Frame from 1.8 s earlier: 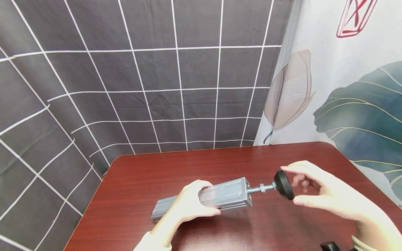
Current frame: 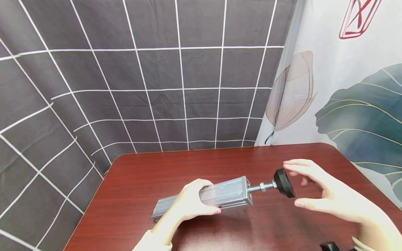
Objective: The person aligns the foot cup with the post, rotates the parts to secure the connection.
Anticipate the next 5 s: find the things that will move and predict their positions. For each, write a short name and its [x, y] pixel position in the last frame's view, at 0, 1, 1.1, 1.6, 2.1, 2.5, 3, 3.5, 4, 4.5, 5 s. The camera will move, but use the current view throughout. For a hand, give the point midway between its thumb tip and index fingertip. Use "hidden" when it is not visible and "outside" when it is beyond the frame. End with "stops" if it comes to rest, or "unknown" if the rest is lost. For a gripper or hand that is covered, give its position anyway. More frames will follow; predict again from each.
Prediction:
right hand: [295, 186] [291, 184] [290, 183] [295, 190] [292, 183] [293, 188] [289, 179] [288, 178] [292, 182] [293, 189] [295, 192]

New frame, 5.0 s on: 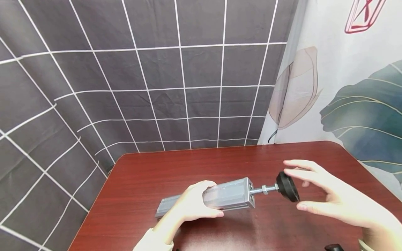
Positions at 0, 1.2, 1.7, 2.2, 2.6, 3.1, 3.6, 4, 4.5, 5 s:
right hand: [297, 192] [300, 190] [293, 185] [302, 193] [294, 186] [298, 193] [301, 194] [296, 186] [297, 192] [303, 196]

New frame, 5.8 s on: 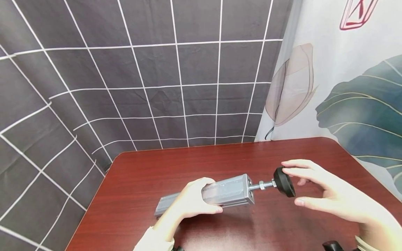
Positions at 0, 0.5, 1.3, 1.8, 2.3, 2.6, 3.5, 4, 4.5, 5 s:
right hand: [296, 189] [292, 182] [293, 186] [291, 182] [291, 182] [294, 181] [292, 188] [295, 187] [290, 181] [288, 187]

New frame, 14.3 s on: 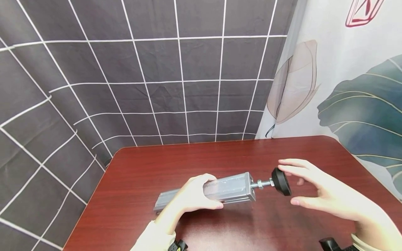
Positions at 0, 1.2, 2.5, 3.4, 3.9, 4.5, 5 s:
right hand: [291, 186] [289, 182] [287, 180] [287, 180] [286, 182] [287, 184] [291, 186]

